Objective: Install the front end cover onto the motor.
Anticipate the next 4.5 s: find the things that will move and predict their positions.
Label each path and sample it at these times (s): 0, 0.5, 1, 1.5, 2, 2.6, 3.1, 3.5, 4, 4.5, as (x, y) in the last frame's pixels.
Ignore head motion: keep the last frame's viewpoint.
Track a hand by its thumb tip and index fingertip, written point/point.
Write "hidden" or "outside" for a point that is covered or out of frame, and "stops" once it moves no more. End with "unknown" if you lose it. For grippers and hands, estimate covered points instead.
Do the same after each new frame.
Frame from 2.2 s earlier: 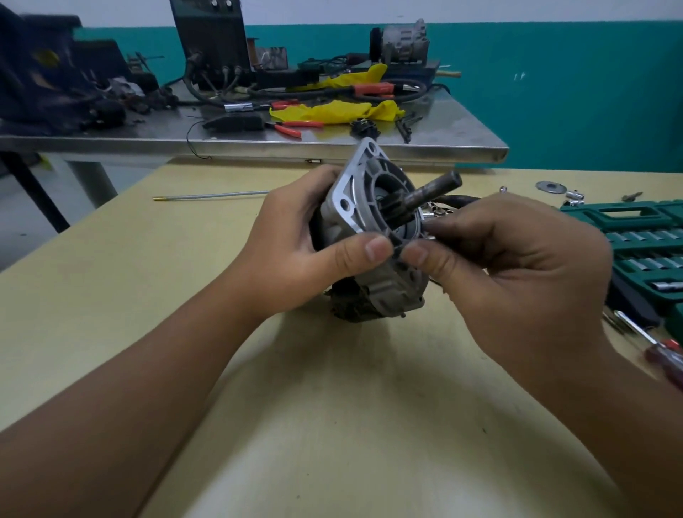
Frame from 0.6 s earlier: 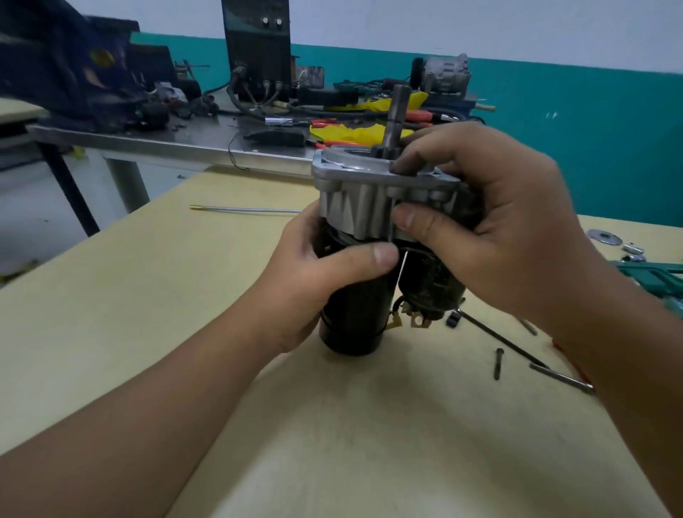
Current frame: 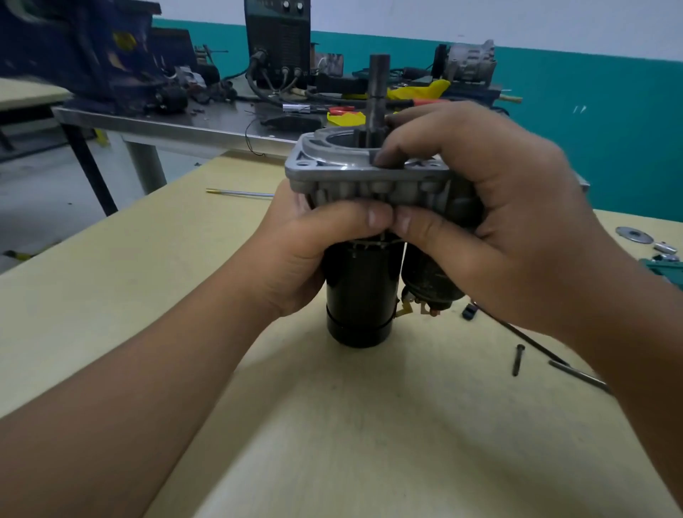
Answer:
starter motor with silver end cover: (368, 235) (371, 237) (382, 235) (379, 237) (383, 233) (372, 232) (351, 235) (355, 234) (381, 239) (371, 236)
thin dark bolt: (518, 360) (518, 360) (518, 360) (518, 360) (518, 360) (518, 360) (518, 360) (513, 358) (526, 254) (505, 189)
left hand: (379, 220)/(387, 182) (361, 132)/(355, 116) (333, 160)/(359, 128) (330, 141)/(361, 129) (417, 235)/(354, 137) (395, 235)/(327, 131) (359, 258)/(318, 153) (364, 259)/(315, 153) (365, 250)/(344, 129) (348, 252)/(341, 134)
right hand: (397, 212)/(384, 162) (392, 221)/(382, 170) (406, 295)/(411, 138) (375, 278)/(435, 148) (383, 268)/(444, 145) (390, 281)/(459, 168) (504, 224)/(497, 181) (510, 358)/(497, 338) (530, 242)/(532, 237) (502, 156)/(515, 122)

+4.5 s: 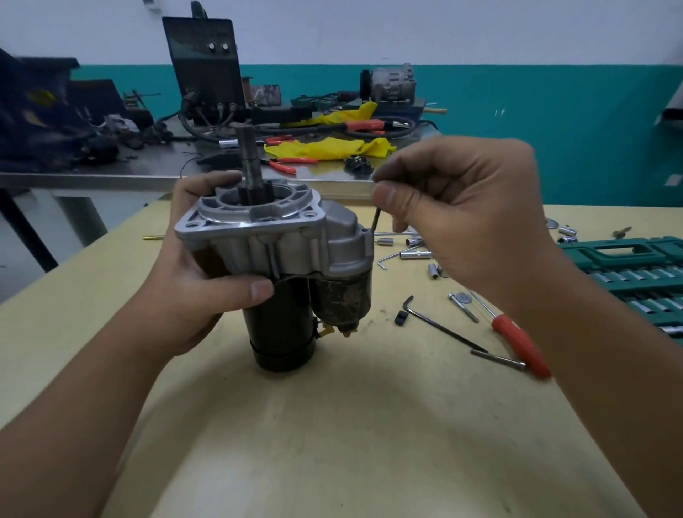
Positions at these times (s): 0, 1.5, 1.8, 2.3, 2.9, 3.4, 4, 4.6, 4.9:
thin dark bolt: (377, 217) (367, 220) (368, 221) (374, 224) (361, 229) (361, 227) (367, 222) (367, 223) (381, 222)
silver socket-head bolt: (463, 308) (463, 308) (463, 308) (463, 308) (463, 308) hidden hidden (450, 298) (436, 276)
small black rubber block: (401, 317) (401, 317) (401, 317) (401, 317) (401, 317) (401, 317) (392, 312) (379, 284) (379, 284)
left hand: (261, 288)/(241, 182) (262, 286)/(244, 184) (263, 285)/(244, 183) (265, 285)/(247, 181) (260, 288)/(240, 182) (260, 285)/(241, 184) (275, 288)/(231, 184) (273, 274)/(229, 179) (278, 278)/(239, 179)
right hand: (374, 188)/(373, 162) (361, 188)/(365, 162) (362, 191)/(363, 174) (375, 192)/(371, 180) (373, 227)/(350, 200) (386, 265)/(369, 207) (390, 309)/(387, 306) (446, 302)/(450, 295) (443, 261)/(443, 259)

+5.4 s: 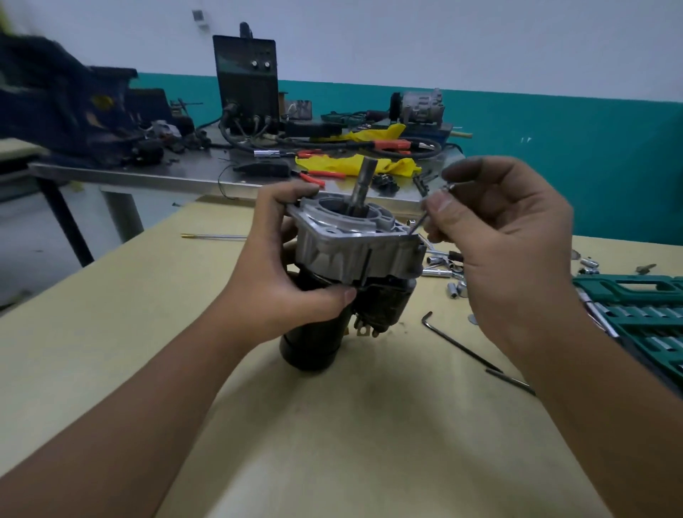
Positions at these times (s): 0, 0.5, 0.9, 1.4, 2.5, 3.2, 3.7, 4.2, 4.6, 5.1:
starter motor with silver end cover: (341, 278) (342, 276) (341, 278) (329, 277) (287, 264) (280, 254) (280, 256) (276, 255) (276, 255) (283, 249)
thin dark bolt: hidden hidden hidden hidden (286, 307) (231, 248) (231, 244) (228, 241) (227, 241) hidden
silver socket-head bolt: (424, 216) (382, 201) (372, 211) (409, 225) hidden (300, 175) (304, 187) (301, 211) hidden hidden
left hand: (349, 288)/(320, 186) (355, 283)/(318, 189) (363, 283)/(319, 195) (327, 277)/(300, 195) (311, 309)/(254, 192) (281, 259)/(286, 190) (272, 277)/(286, 186) (274, 255)/(289, 200) (256, 268)/(279, 182) (308, 272)/(279, 186)
right hand: (429, 197)/(444, 176) (385, 187)/(408, 166) (374, 198)/(399, 183) (411, 213)/(426, 200) (319, 246)/(319, 245) (301, 167)/(314, 149) (306, 184)/(318, 168) (319, 214)/(299, 206) (310, 247)/(308, 213) (311, 241)/(310, 208)

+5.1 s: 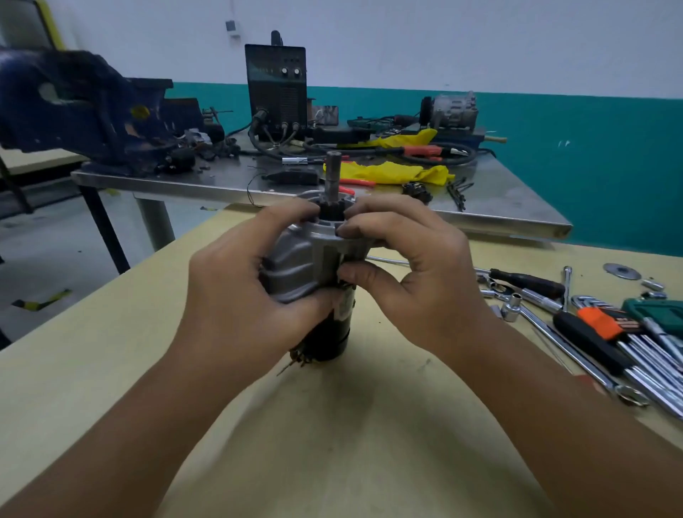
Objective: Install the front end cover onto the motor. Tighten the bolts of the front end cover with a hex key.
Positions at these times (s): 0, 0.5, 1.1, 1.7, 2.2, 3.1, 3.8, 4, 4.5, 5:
starter motor with silver end cover: (320, 272) (333, 275) (346, 277) (401, 279) (391, 281) (387, 282) (383, 290) stops
silver socket-head bolt: (575, 432) (575, 432) (575, 432) (575, 432) (575, 432) (575, 432) (490, 188) (452, 222) (467, 206) (446, 210)
red-handled screwdriver: (585, 382) (585, 382) (585, 382) (623, 408) (640, 403) (623, 397) stops
left hand: (348, 300)/(319, 205) (334, 295)/(338, 204) (327, 307)/(345, 210) (387, 301)/(419, 206) (366, 305)/(393, 207) (363, 302)/(386, 205) (359, 314)/(379, 222) (366, 317)/(388, 226) (365, 316)/(384, 224) (369, 312)/(380, 218)
right hand: (349, 263)/(351, 228) (494, 183)/(494, 159) (515, 331)/(499, 290) (533, 356)/(549, 354) (561, 334)/(573, 309) (470, 334)/(458, 309) (485, 193)/(484, 187) (455, 217)/(449, 226) (446, 216)/(439, 225) (445, 197)/(444, 188)

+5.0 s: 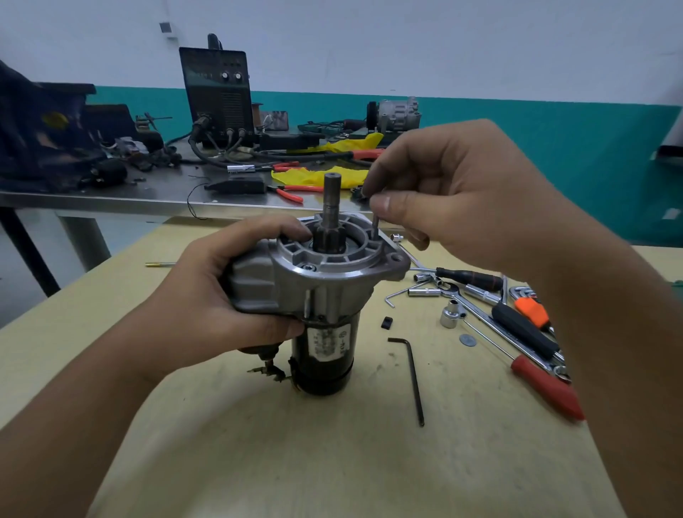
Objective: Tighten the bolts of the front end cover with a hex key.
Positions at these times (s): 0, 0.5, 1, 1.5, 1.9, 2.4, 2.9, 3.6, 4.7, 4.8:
silver socket-head bolt: (311, 268) (310, 267) (309, 267) (310, 268) (325, 269) (322, 269) (330, 267) hidden hidden hidden
silver socket-head bolt: (375, 219) (378, 230) (372, 237) (369, 239) hidden hidden hidden hidden hidden hidden
black L-shaped hex key: (414, 379) (414, 379) (414, 379) (414, 379) (414, 388) (466, 323) (363, 190) (361, 204) (346, 190) (347, 188)
left hand: (301, 330)/(308, 231) (302, 333)/(311, 231) (301, 333)/(308, 229) (310, 348)/(309, 233) (317, 325)/(316, 224) (327, 325)/(310, 232) (342, 327)/(330, 211) (353, 325)/(323, 214) (339, 306)/(323, 217) (336, 299)/(321, 217)
right hand: (371, 206)/(367, 198) (370, 207)/(358, 191) (357, 180)/(375, 220) (356, 186)/(408, 242) (390, 361)/(416, 351) (428, 293)/(422, 287) (373, 142)/(376, 151) (357, 149)/(370, 163) (329, 183)/(335, 189) (321, 184)/(339, 191)

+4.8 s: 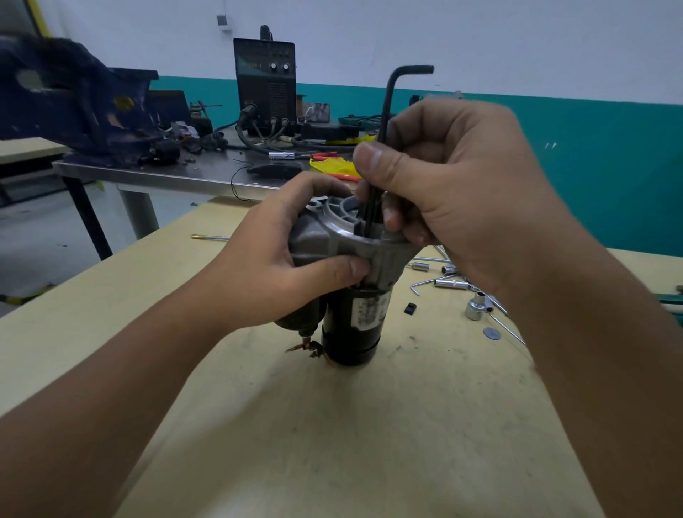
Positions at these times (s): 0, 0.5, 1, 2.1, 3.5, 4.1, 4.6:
black L-shaped hex key: (381, 144) (382, 146) (387, 146) (380, 143) (388, 147) (390, 143) (400, 137)
left hand: (363, 264)/(355, 191) (373, 289)/(363, 188) (384, 283)/(364, 183) (377, 294)/(367, 179) (383, 327)/(388, 169) (380, 318)/(385, 169) (381, 318)/(389, 179)
right hand: (357, 153)/(374, 160) (342, 159)/(389, 165) (347, 175)/(368, 174) (335, 181)/(381, 180) (402, 90)/(392, 97) (355, 81)/(376, 79) (418, 56)/(403, 80)

